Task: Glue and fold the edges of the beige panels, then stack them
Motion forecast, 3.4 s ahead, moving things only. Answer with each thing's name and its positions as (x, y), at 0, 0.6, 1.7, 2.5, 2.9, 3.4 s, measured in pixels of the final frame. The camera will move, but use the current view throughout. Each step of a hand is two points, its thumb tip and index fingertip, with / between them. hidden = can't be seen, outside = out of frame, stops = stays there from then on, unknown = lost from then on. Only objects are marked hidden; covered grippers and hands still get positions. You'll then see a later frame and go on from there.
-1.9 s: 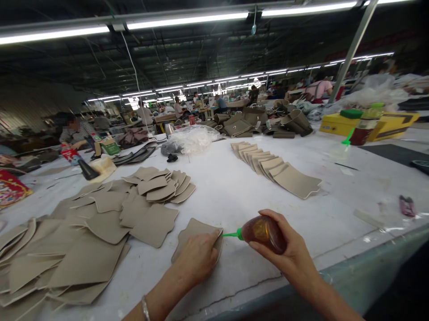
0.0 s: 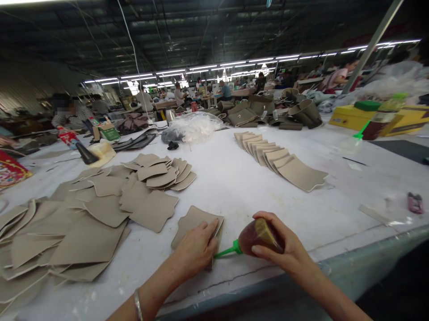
amber glue bottle with green nozzle: (258, 238) (258, 249) (264, 222) (262, 235) (260, 243) (260, 246)
right hand: (254, 237)/(256, 214) (256, 253)/(258, 225) (259, 229)/(266, 208) (259, 236)/(263, 215) (258, 246)/(260, 221) (258, 252)/(261, 227)

